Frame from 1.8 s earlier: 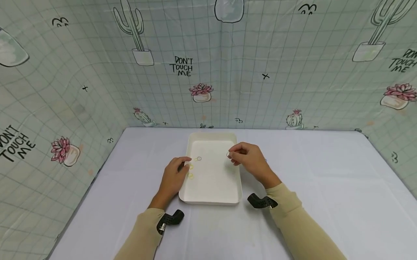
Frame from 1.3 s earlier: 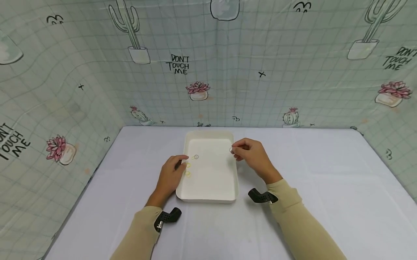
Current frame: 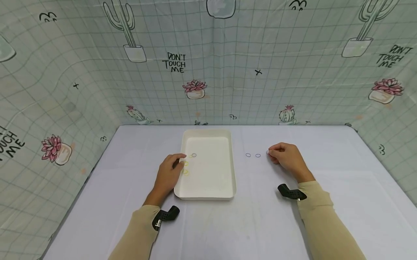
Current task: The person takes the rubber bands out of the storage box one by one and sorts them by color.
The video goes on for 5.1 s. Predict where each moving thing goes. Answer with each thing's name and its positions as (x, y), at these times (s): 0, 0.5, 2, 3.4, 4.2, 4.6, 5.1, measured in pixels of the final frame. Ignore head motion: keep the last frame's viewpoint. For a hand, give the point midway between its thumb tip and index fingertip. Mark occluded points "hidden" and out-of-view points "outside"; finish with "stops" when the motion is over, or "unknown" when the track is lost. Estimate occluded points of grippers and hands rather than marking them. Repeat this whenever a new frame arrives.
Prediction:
right hand: (269, 151) (267, 152) (268, 146) (210, 139) (199, 150) (199, 151) (198, 154)

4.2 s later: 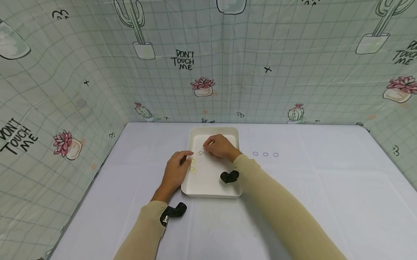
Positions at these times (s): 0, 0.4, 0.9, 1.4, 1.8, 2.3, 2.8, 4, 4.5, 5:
black rubber band: (201, 152) (201, 152) (201, 153) (204, 153) (207, 153) (214, 152) (218, 152) hidden hidden (268, 151)
right hand: (206, 147) (206, 149) (205, 152) (207, 150) (211, 149) (216, 146) (220, 147) (247, 144) (251, 145) (268, 144)

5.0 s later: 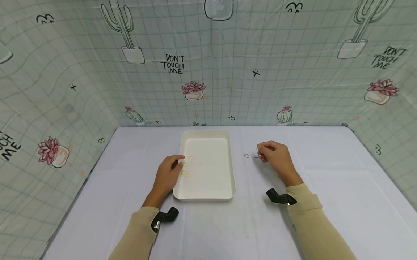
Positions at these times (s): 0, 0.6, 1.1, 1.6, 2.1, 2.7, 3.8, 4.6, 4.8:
black rubber band: (259, 152) (270, 152) (273, 153) hidden hidden hidden (276, 157) stops
right hand: (258, 146) (270, 146) (274, 147) (276, 149) (274, 153) (275, 154) (280, 149) (226, 144) (216, 144)

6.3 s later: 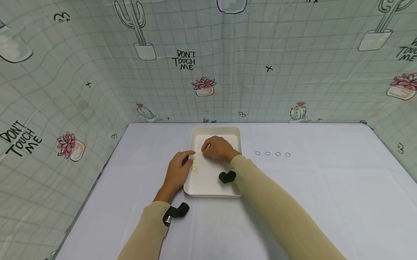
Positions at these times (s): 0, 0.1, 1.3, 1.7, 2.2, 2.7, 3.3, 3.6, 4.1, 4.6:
yellow rubber band: (201, 154) (201, 154) (203, 147) (208, 143) (216, 141) (222, 139) (231, 146) (237, 150) (243, 151) (250, 155)
right hand: (205, 152) (205, 152) (206, 144) (210, 140) (218, 139) (225, 140) (233, 146) (240, 148) (245, 148) (251, 154)

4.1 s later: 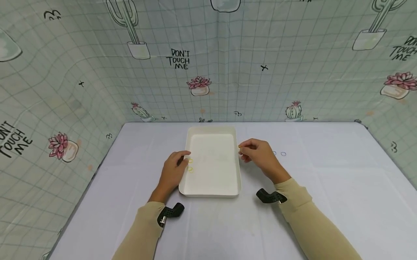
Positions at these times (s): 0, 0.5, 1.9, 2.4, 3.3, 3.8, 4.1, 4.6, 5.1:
yellow rubber band: (238, 150) (245, 154) hidden hidden (255, 161) stops
right hand: (241, 147) (247, 153) (257, 159) (256, 159) (260, 154) (246, 145) (237, 140) (214, 144) (205, 148)

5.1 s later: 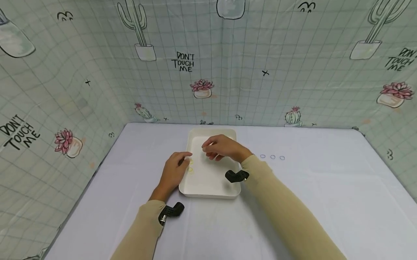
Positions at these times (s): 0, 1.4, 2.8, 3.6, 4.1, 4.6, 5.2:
yellow rubber band: (191, 162) (192, 161) (236, 150) (264, 159) (262, 163) stops
right hand: (205, 150) (194, 159) (237, 148) (265, 156) (265, 159) (266, 160) (257, 155)

